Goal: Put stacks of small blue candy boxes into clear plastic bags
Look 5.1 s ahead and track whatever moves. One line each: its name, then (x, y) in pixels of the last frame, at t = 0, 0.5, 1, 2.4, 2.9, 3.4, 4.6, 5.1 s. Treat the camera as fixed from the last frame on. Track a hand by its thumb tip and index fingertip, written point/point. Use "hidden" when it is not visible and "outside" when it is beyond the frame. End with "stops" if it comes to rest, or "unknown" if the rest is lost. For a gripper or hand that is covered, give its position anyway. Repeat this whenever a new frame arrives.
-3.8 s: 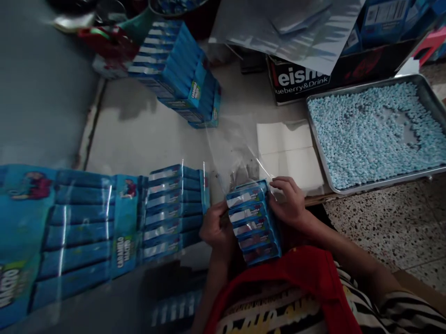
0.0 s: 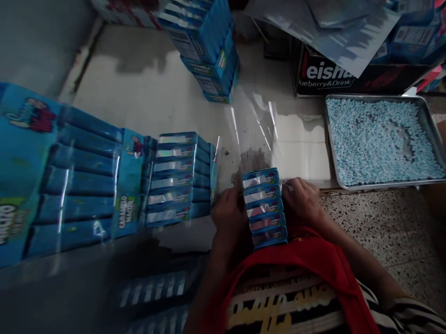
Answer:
stack of blue candy boxes: (264, 208) (265, 211) (267, 203) (256, 175) (199, 168) (123, 171) stops
stack of blue candy boxes: (197, 31) (197, 31) (197, 31) (197, 31) (197, 31) (197, 31) (246, 138) hidden
clear plastic bag: (254, 139) (252, 165) (265, 190) (254, 175) (200, 171) (125, 176) stops
clear plastic bag: hidden hidden hidden hidden hidden hidden (302, 167) (344, 102)
right hand: (286, 186)/(288, 191) (292, 221)/(298, 224) (288, 239)/(285, 206) (286, 148)/(282, 138) (207, 99)/(202, 102) (243, 148)/(239, 133) (313, 176)/(321, 178) (375, 94)/(372, 93)

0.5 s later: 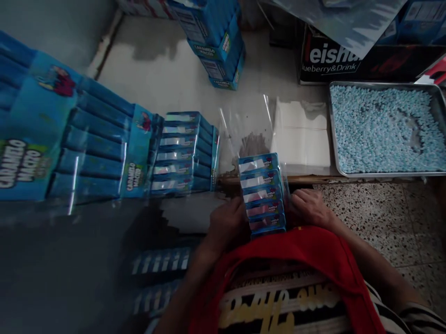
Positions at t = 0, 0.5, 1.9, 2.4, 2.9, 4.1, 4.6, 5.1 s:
stack of blue candy boxes: (262, 194) (265, 187) (254, 157) (196, 139) (128, 137) stops
stack of blue candy boxes: (208, 20) (208, 20) (208, 20) (208, 20) (208, 20) (243, 118) hidden hidden
clear plastic bag: (251, 148) (263, 175) (252, 157) (197, 142) (129, 142) stops
clear plastic bag: hidden hidden hidden hidden hidden (300, 152) (337, 73) (260, 148)
right hand: (287, 204)/(294, 209) (284, 223)/(281, 191) (283, 130)/(281, 123) (204, 73)/(202, 79) (241, 128)/(238, 114) (310, 161)/(319, 164) (368, 62)/(366, 62) (277, 144)/(284, 144)

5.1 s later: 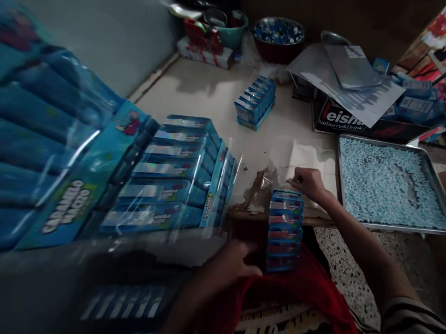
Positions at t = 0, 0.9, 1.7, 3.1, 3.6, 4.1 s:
clear plastic bag: (273, 184) (277, 152) (271, 170) (281, 171) (279, 168) (281, 171)
right hand: (289, 182)/(296, 184) (308, 166)/(303, 169) (299, 194)/(296, 198) (297, 190)/(293, 192) (295, 183)/(291, 185) (299, 194)/(295, 197)

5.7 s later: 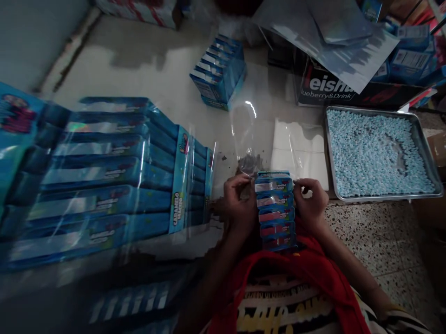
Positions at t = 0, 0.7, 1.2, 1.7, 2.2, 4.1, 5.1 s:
stack of blue candy boxes: (275, 211) (274, 210) (270, 213) (275, 217) (282, 212) (277, 203) (280, 178)
clear plastic bag: (265, 144) (262, 137) (253, 142) (260, 142) (272, 150) (274, 191) (278, 179)
right hand: (299, 184)/(297, 184) (292, 182)/(288, 178) (288, 183)/(283, 180) (298, 190)/(294, 191) (303, 181)/(300, 186) (293, 243)/(295, 213) (295, 239)/(297, 217)

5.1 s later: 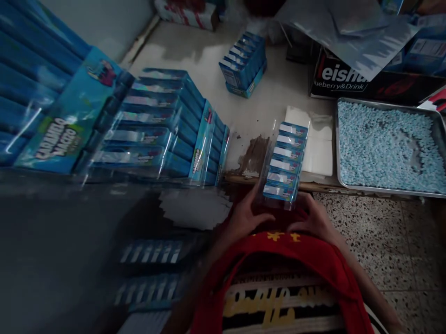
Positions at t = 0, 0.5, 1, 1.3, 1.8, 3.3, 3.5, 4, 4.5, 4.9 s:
stack of blue candy boxes: (286, 162) (286, 163) (88, 72) (115, 104) stops
stack of blue candy boxes: (243, 64) (243, 64) (243, 64) (243, 64) (246, 59) (287, 192) (286, 188) stops
clear plastic bag: (284, 164) (285, 165) (71, 78) (116, 102) stops
clear plastic bag: hidden hidden hidden hidden (295, 150) (274, 134) (267, 137) (286, 132) (281, 116) (287, 117)
left hand: (270, 209)/(260, 182) (274, 185)/(281, 174) unknown
right hand: (292, 214)/(297, 196) (296, 161)/(299, 150) (29, 69)/(130, 87) (300, 169)/(300, 156) (314, 173)/(306, 167) (285, 146)/(287, 146) (286, 147)/(287, 147) (301, 157)/(303, 161) (309, 156)/(307, 163) (306, 172)/(305, 171)

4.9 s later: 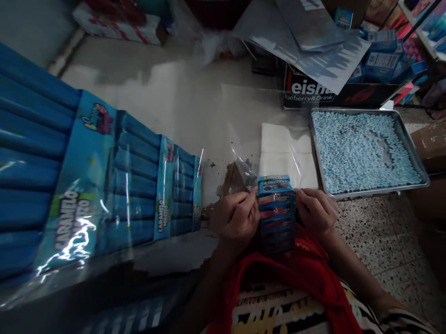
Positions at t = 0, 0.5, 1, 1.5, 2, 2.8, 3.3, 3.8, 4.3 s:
stack of blue candy boxes: (277, 214) (269, 213) (268, 213) (267, 214) (267, 217) (266, 214) (278, 217) (278, 201) (278, 182)
clear plastic bag: (265, 144) (257, 165) (265, 153) (253, 151) (255, 158) (255, 147) (278, 207) (278, 200) (277, 185)
left hand: (251, 196)/(256, 195) (243, 206)/(247, 211) (243, 183)/(242, 185) (242, 192)/(242, 200) (246, 201)/(245, 204) (250, 208)/(249, 211) unknown
right hand: (294, 196)/(293, 197) (289, 201)/(286, 200) (286, 190)/(285, 195) (286, 188)/(283, 192) (284, 190)/(282, 191) (288, 201)/(286, 207) (307, 247)/(308, 257) (292, 241)/(292, 220) (294, 223)/(288, 212)

